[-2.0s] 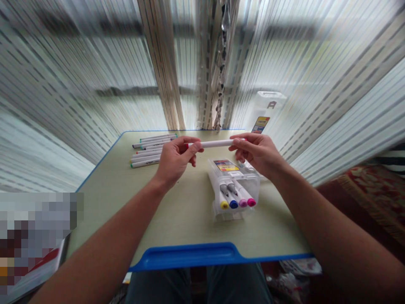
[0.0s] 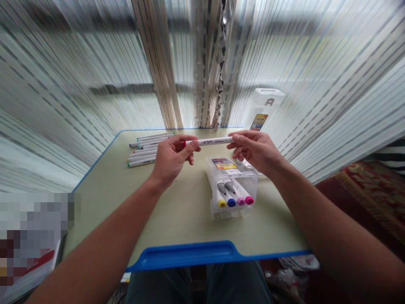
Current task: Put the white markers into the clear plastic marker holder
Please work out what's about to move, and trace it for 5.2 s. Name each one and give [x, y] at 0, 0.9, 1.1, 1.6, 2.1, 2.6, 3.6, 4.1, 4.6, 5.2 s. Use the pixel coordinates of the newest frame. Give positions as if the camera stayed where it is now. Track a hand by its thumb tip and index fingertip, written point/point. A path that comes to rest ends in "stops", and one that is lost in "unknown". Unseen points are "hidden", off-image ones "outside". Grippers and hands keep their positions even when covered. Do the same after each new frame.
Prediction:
white marker with red ends: [214, 141] [212, 140] [221, 140] [230, 140] [228, 138] [223, 133] [219, 146] [217, 151] [230, 134] [237, 134]
left hand: [203, 143]/[199, 142] [211, 143]/[205, 132] [226, 149]/[221, 134] [243, 153]/[239, 135] [236, 150]/[235, 130] [206, 143]/[202, 136] [213, 152]/[206, 152] [214, 153]/[214, 150] [213, 151]/[216, 144] [207, 148]/[216, 135]
right hand: [231, 137]/[229, 139] [222, 151]/[221, 144] [223, 148]/[221, 141] [225, 145]/[220, 139] [227, 144]/[223, 136] [237, 137]/[240, 128] [225, 152]/[224, 138] [221, 159]/[212, 146] [243, 127]/[246, 124] [251, 138]/[252, 124]

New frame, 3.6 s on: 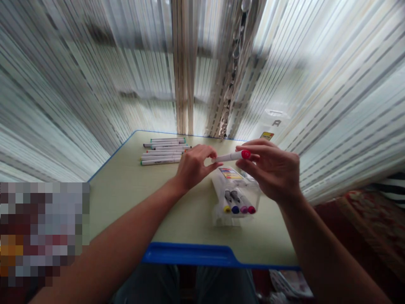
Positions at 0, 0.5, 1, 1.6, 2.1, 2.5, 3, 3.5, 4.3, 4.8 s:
white marker with red ends: [229, 157] [227, 161] [241, 148] [248, 149] [254, 166] [253, 172] [254, 179] [271, 172] [278, 188] [285, 207]
left hand: [222, 162]/[215, 160] [223, 163]/[223, 159] [223, 160]/[226, 155] [218, 157]/[228, 147] [224, 162]/[229, 158] [224, 161]/[229, 154] [225, 164]/[235, 156] [227, 166]/[234, 149] [222, 161]/[230, 150] [219, 159]/[227, 154]
right hand: [237, 163]/[237, 152] [233, 169]/[227, 157] [256, 146]/[256, 142] [260, 155]/[263, 143] [274, 181]/[277, 175] [280, 190]/[277, 185] [280, 210]/[279, 197] [300, 199]/[316, 184] [336, 260]/[332, 232] unknown

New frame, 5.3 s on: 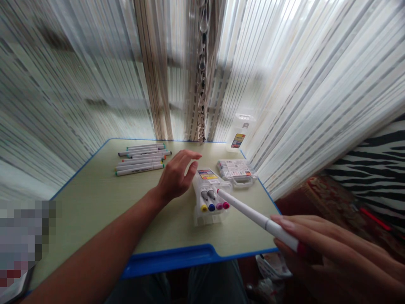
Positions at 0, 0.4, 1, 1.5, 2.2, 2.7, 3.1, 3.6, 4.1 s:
white marker with red ends: [253, 215] [235, 208] [223, 200] [220, 197] [218, 194] [218, 193] [217, 194] [220, 193] [220, 191]
left hand: [195, 163]/[201, 160] [196, 163]/[201, 161] [196, 164]/[201, 160] [196, 163]/[202, 159] [191, 160]/[196, 157] [187, 158]/[191, 156] stops
right hand: [281, 245]/[275, 225] [261, 231]/[250, 221] [237, 217]/[227, 207] [230, 208]/[223, 199] [227, 207]/[222, 191] [225, 203]/[220, 196] [226, 205]/[220, 196] [225, 203]/[221, 200] [226, 202]/[222, 200]

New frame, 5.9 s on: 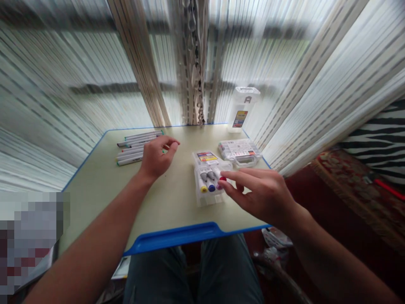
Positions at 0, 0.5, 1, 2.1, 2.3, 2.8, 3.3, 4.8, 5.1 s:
white marker with green ends: [135, 160] [135, 160] [135, 160] [198, 133] [207, 131] [195, 136] [197, 142] [192, 139] [195, 141]
left hand: [176, 144]/[179, 146] [175, 145]/[178, 148] [164, 143]/[167, 143] [199, 139]/[202, 137] [204, 138]/[206, 134] [179, 138]/[185, 137] [190, 146]/[189, 146] [178, 137]/[184, 139] [189, 145]/[187, 144]
right hand: [223, 183]/[222, 182] [222, 183]/[222, 181] [238, 158]/[235, 161] [214, 133]/[210, 128] [216, 132]/[213, 131] [216, 134]/[212, 136] [209, 144]/[212, 143] [215, 135]/[210, 137] [210, 141]/[209, 141]

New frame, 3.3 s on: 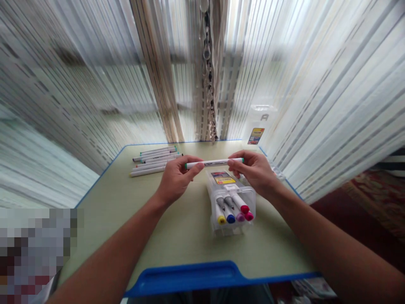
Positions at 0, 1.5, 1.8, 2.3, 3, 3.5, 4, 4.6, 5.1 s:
white marker with green ends: [215, 163] [205, 162] [211, 164] [211, 162] [202, 171] [208, 163] [214, 163] [216, 164] [217, 162]
left hand: [206, 165]/[204, 164] [193, 156]/[198, 157] [205, 165]/[202, 163] [198, 158]/[199, 157] [206, 168]/[201, 168] [196, 159]/[198, 158] [201, 162]/[200, 162] [201, 160]/[200, 160] [198, 160]/[199, 159]
right hand: [226, 164]/[228, 162] [233, 154]/[226, 155] [227, 161]/[225, 160] [233, 155]/[227, 155] [224, 165]/[227, 165] [232, 157]/[228, 156] [230, 159]/[228, 157] [233, 156]/[229, 156] [234, 154]/[230, 157]

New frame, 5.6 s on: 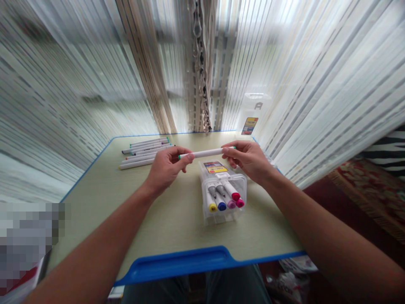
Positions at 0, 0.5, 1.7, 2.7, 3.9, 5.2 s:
white marker with green ends: [207, 153] [205, 150] [206, 150] [206, 151] [207, 153] [218, 157]
left hand: [197, 156]/[194, 156] [186, 147]/[189, 149] [188, 147]/[190, 150] [195, 154]/[193, 152] [203, 162]/[198, 149] [218, 171]/[215, 158]
right hand: [221, 150]/[222, 151] [229, 145]/[222, 144] [226, 146]/[222, 146] [223, 149]/[222, 148] [218, 158]/[217, 154] [218, 158]/[214, 152]

